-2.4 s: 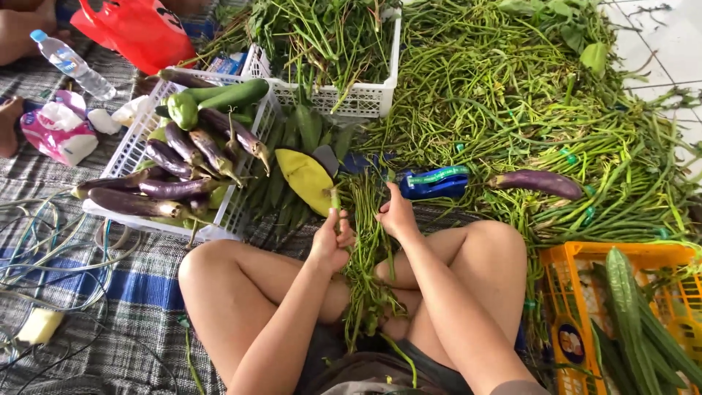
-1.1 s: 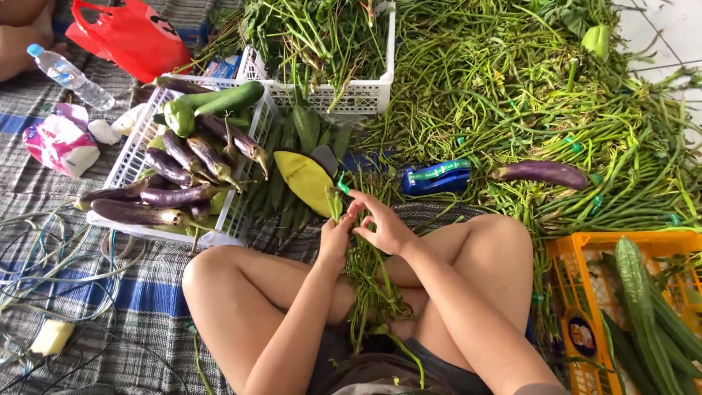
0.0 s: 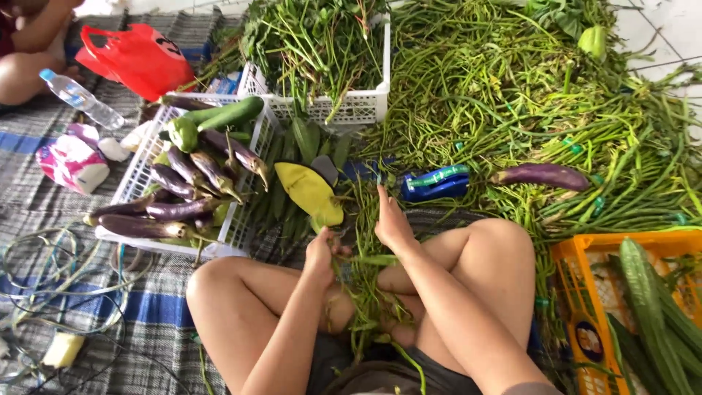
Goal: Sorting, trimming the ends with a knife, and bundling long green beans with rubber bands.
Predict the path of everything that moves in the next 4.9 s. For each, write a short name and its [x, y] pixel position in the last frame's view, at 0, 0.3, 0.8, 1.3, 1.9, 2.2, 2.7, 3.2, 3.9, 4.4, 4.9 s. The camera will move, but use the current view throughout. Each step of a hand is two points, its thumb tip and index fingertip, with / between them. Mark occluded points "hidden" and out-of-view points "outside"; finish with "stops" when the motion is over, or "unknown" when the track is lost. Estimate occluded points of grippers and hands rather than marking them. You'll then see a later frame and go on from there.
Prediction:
bunch of green vegetable stems: [342, 274] [348, 270] [345, 254] [345, 261] [351, 260] [356, 266] [350, 259] [351, 270] [354, 264] [355, 264] [361, 257]
small strip of green tape: [380, 179] [394, 156] [364, 174] [398, 187] [410, 159] [393, 173] [359, 195] [378, 186] [371, 182] [383, 178] [392, 169]
left hand: [321, 224]/[330, 234] [333, 219]/[340, 232] [341, 213]/[342, 219] [329, 219]/[335, 223] [333, 220]/[339, 238] [351, 222]/[363, 220] [337, 217]/[342, 229] [333, 223]/[335, 239] [345, 217]/[347, 223] [335, 217]/[349, 229] [358, 232]/[362, 222]
right hand: [381, 221]/[380, 187] [381, 203]/[396, 165] [344, 235]/[368, 179] [376, 226]/[393, 190] [391, 205]/[408, 171] [380, 207]/[391, 185] [352, 225]/[360, 197] [372, 226]/[377, 190] [349, 241]/[371, 186] [373, 220]/[381, 185] [383, 213]/[393, 176]

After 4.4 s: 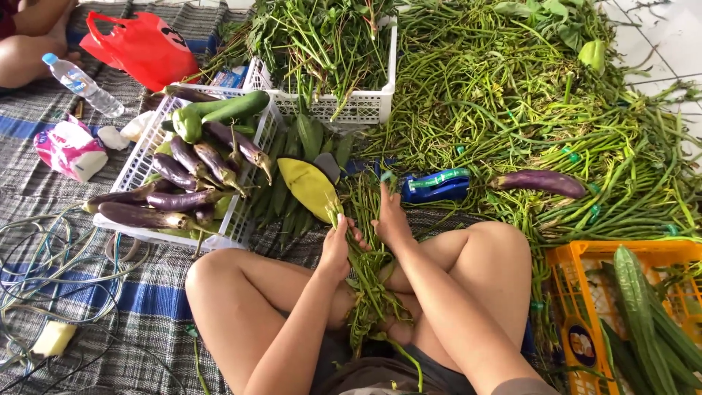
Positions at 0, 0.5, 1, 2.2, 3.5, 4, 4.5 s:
small strip of green tape: [386, 177] [395, 168] [400, 154] [393, 172] [350, 191] [389, 164] [385, 178]
left hand: [338, 213]/[351, 226] [360, 229]/[364, 220] [332, 215]/[342, 221] [341, 220]/[345, 212] [316, 214]/[327, 210] [326, 214]/[338, 216] [333, 213]/[339, 220]
right hand: [375, 219]/[384, 184] [386, 212]/[396, 175] [392, 203]/[401, 165] [382, 213]/[391, 180] [353, 258]/[353, 195] [367, 206]/[388, 175] [375, 220]/[383, 183]

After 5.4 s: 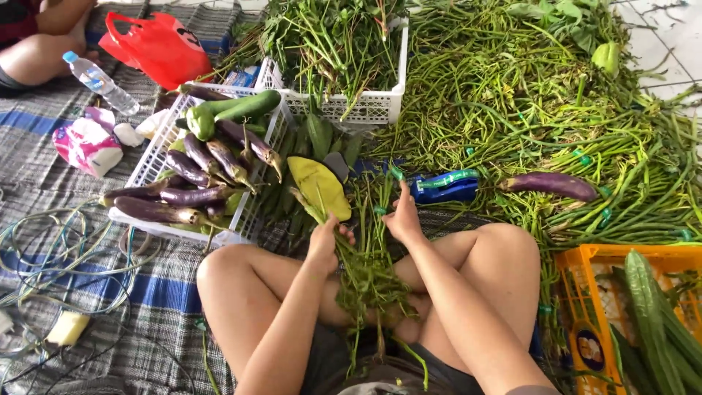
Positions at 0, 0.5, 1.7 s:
small strip of green tape: [396, 172] [412, 160] [364, 187]
left hand: [330, 213]/[334, 222] [351, 216]/[347, 224] [316, 208]/[327, 220]
right hand: [385, 215]/[402, 181] [392, 203]/[413, 170] [365, 222]/[372, 193]

